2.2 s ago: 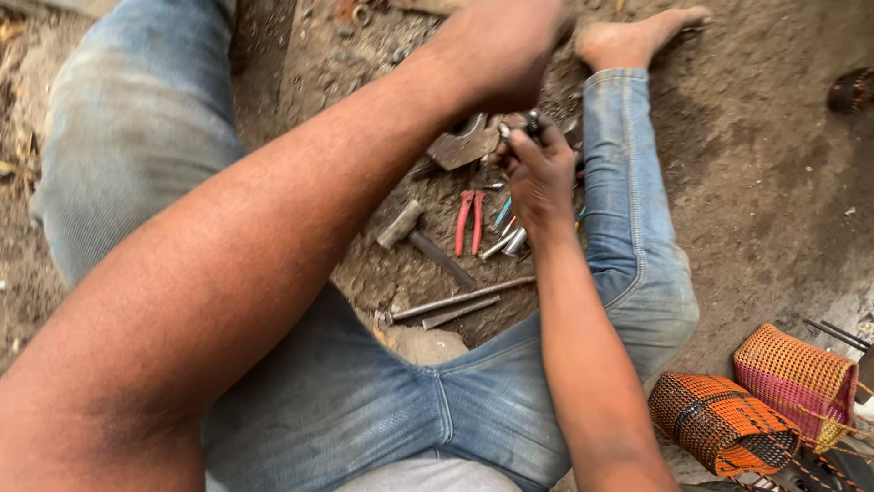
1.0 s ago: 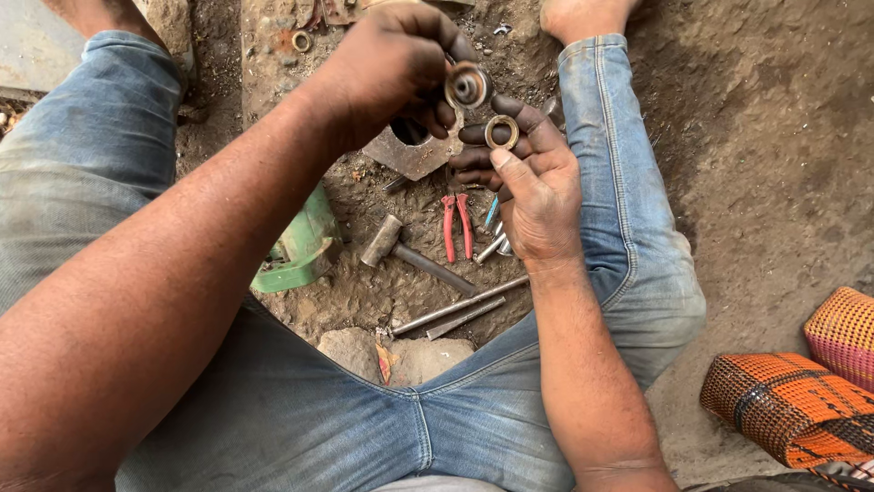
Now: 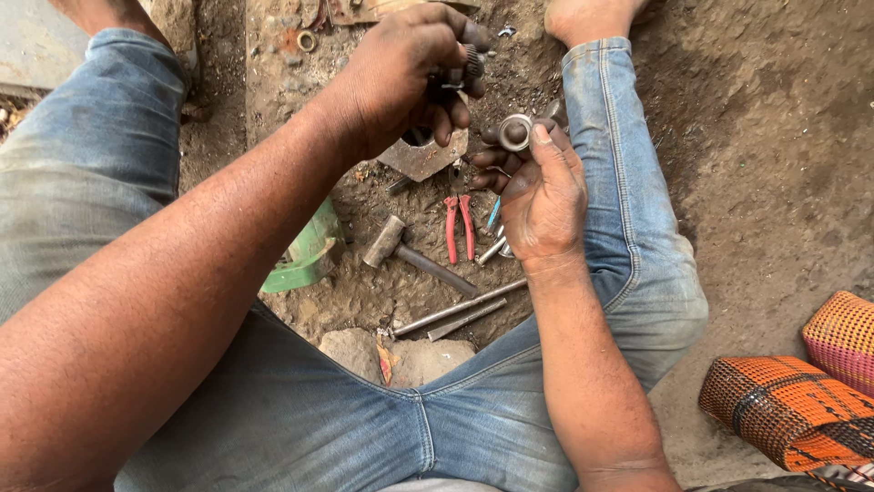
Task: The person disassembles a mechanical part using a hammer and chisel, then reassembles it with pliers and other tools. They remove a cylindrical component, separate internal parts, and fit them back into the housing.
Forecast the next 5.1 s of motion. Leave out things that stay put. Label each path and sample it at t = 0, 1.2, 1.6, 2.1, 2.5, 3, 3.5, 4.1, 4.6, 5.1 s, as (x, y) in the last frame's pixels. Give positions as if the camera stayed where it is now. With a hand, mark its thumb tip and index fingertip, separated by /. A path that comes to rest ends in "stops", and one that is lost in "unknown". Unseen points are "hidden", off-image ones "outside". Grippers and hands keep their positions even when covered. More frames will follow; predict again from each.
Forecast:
small metal gear assembly: (460, 68) (502, 118) (503, 121) (493, 130) (468, 140) (455, 143) (441, 153) (427, 163) (427, 154) (428, 145)
brass-colored metal ring: (515, 133) (550, 92) stops
left hand: (453, 49)/(478, 40) (502, 140)/(514, 103) (500, 142)/(511, 104) (479, 131)/(511, 81) (446, 77)/(475, 41) (458, 57)/(480, 6) (466, 49)/(490, 8) (455, 54)/(476, 17) (451, 31)/(451, 19) (461, 20)/(463, 21)
right hand: (545, 132)/(520, 133) (550, 121)/(513, 114) (524, 130)/(498, 120) (518, 124)/(497, 108) (481, 130)/(468, 109) (440, 140)/(453, 119) (416, 158)/(425, 115) (411, 169)/(411, 126) (414, 148)/(420, 104) (423, 147)/(429, 119)

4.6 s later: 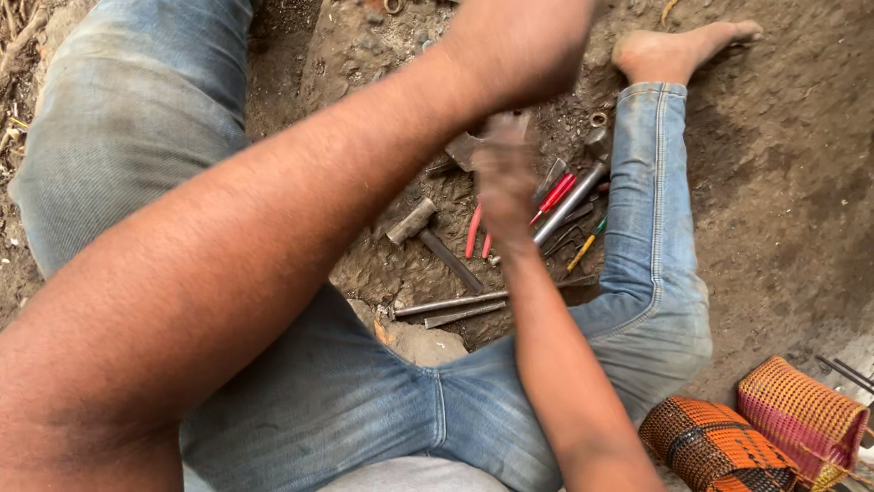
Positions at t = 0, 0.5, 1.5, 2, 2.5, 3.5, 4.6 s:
small metal gear assembly: (481, 148) (486, 139) (464, 145) (449, 141) (486, 134) (499, 92) hidden
steel hammer: (425, 235) (425, 235) (425, 235) (425, 235) (425, 235) (425, 235) (501, 150)
left hand: (563, 38)/(567, 27) (575, 31)/(574, 32) (534, 64)/(561, 39) (520, 60)/(543, 40) (514, 71)/(534, 45) (490, 104)/(505, 82) (445, 97)/(429, 112)
right hand: (479, 139)/(499, 98) (480, 140)/(496, 115) (458, 161)/(476, 136) (433, 149)/(454, 105) (469, 128)/(481, 102) (441, 218)/(463, 209) (477, 157)/(492, 140)

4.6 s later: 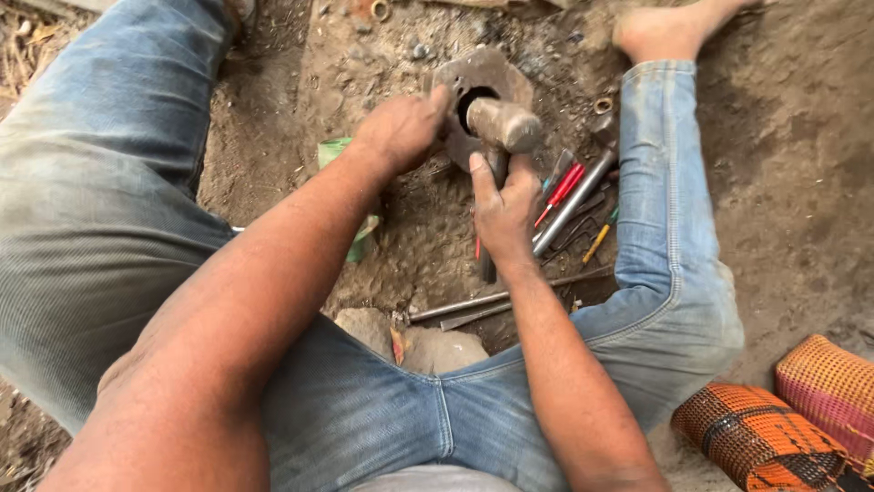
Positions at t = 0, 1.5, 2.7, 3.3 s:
steel hammer: (498, 150) (551, 157) (486, 164) (429, 237)
left hand: (439, 100)/(426, 116) (455, 120)/(455, 111) (453, 148)/(456, 114) (445, 135)/(461, 104)
right hand: (476, 159)/(490, 140) (514, 157)/(511, 161) (461, 162)/(463, 170) (434, 254)/(441, 232)

